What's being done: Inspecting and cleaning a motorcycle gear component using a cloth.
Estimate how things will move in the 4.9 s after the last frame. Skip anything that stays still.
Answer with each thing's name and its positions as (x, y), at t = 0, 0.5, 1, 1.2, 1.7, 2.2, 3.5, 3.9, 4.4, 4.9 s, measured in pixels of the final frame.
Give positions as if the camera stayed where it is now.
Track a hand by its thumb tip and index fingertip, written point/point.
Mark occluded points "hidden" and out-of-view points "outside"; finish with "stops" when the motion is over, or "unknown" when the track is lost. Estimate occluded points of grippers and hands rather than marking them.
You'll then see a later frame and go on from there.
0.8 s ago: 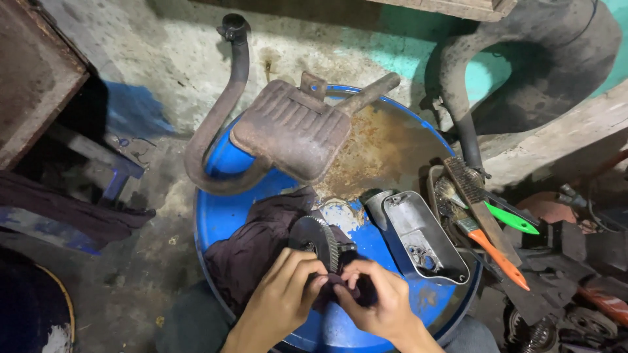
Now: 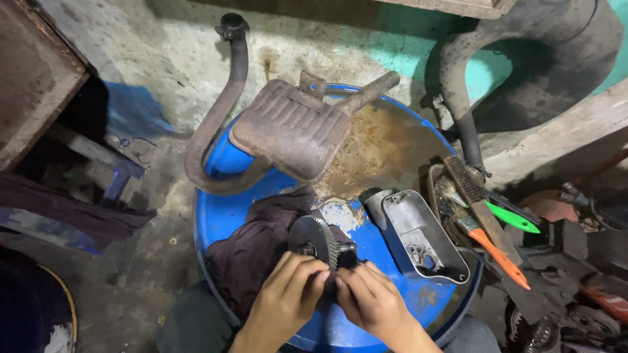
left hand: (324, 275)/(323, 272) (325, 272)/(329, 269) (325, 281)/(325, 279) (322, 279)/(326, 277) (326, 273)/(330, 266) (327, 268)/(330, 268) (319, 261)/(316, 260) (321, 263)/(315, 259) (321, 264)/(316, 259) (323, 269)/(318, 268)
right hand: (338, 281)/(338, 275) (339, 278)/(344, 285) (343, 283)/(343, 282) (342, 283)/(342, 280) (340, 279)/(339, 281) (342, 271)/(353, 290) stops

